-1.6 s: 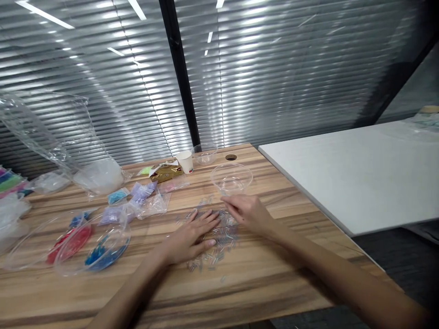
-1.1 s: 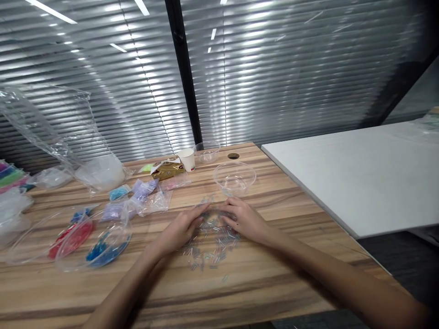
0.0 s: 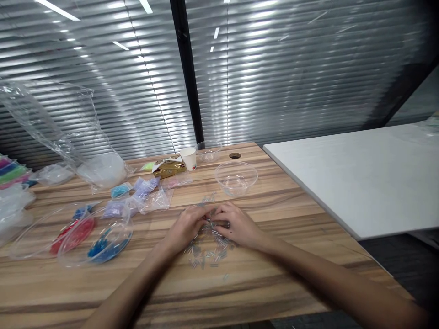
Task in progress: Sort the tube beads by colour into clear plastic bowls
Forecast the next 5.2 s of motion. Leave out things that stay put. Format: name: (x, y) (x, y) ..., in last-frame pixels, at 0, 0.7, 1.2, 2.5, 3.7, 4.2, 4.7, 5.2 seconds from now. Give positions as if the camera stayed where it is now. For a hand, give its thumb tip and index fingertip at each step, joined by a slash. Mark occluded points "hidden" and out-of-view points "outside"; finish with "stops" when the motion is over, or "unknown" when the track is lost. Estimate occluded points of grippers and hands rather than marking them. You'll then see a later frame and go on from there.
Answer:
left hand: (205, 220)/(217, 206) (207, 222)/(216, 216) (209, 222)/(215, 219) (202, 211)/(207, 210) (212, 226)/(219, 222) stops
right hand: (214, 227)/(210, 224) (217, 224)/(213, 223) (214, 224)/(213, 226) (218, 210)/(215, 208) (216, 214)/(213, 215) (216, 213)/(211, 215) (217, 213)/(214, 215) (216, 215)/(216, 216)

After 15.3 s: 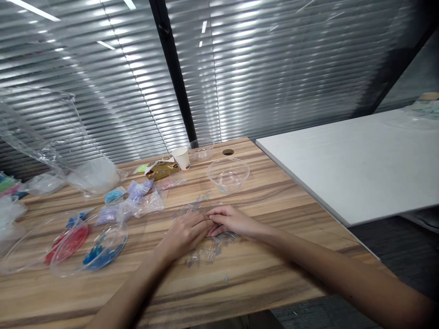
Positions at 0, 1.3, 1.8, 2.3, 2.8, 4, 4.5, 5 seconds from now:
teal tube bead: (226, 278) (226, 278) (226, 278) (226, 278) (226, 278) (226, 278) (226, 278) (244, 295)
left hand: (209, 229)/(215, 226) (209, 229)/(215, 226) (209, 229)/(216, 225) (206, 228)/(214, 222) (201, 221)/(204, 203) (209, 234)/(214, 208) (197, 218)/(209, 205) (201, 221)/(206, 212)
right hand: (206, 219)/(203, 224) (205, 218)/(203, 223) (207, 216)/(207, 218) (209, 209)/(205, 212) (223, 192)/(220, 194) (223, 195)/(219, 200) (228, 189)/(224, 180) (234, 182)/(233, 184)

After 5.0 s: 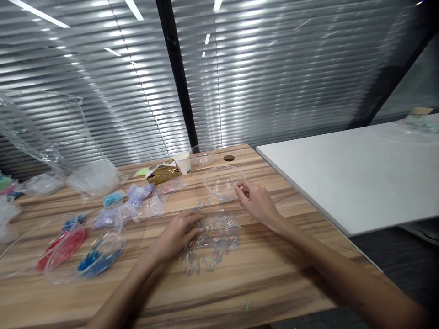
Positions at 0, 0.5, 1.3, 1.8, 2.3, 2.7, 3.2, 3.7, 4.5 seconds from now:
clear plastic bowl: (225, 182) (225, 182) (224, 182) (224, 182) (226, 181) (226, 181) (219, 186) (215, 187) (209, 190)
teal tube bead: (247, 307) (256, 313) stops
right hand: (236, 188)/(235, 191) (236, 189)/(233, 188) (234, 191)/(231, 191) (233, 193)/(230, 193) (232, 194)/(230, 195) (231, 196)/(228, 196) (227, 204)/(224, 204) (226, 207)/(223, 207) (224, 211)/(219, 210)

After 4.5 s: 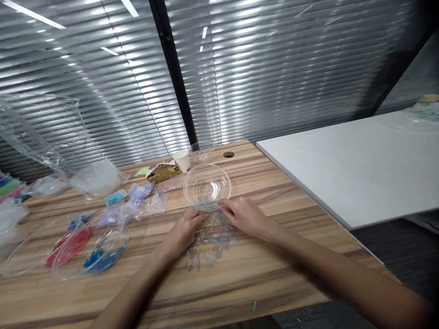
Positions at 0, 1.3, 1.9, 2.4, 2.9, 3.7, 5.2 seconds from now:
clear plastic bowl: (207, 187) (208, 186) (215, 184) (198, 193) (196, 198) (215, 181) (213, 187)
left hand: (200, 222)/(214, 216) (203, 219)/(211, 213) (189, 207)/(189, 198) (183, 205)/(189, 200) (186, 207)/(192, 203) (191, 224)/(194, 228) (195, 224)/(196, 229)
right hand: (223, 208)/(218, 206) (223, 208)/(221, 207) (228, 201)/(226, 202) (219, 215)/(214, 214) (218, 218)/(213, 218) (227, 200)/(222, 198) (224, 205)/(220, 202)

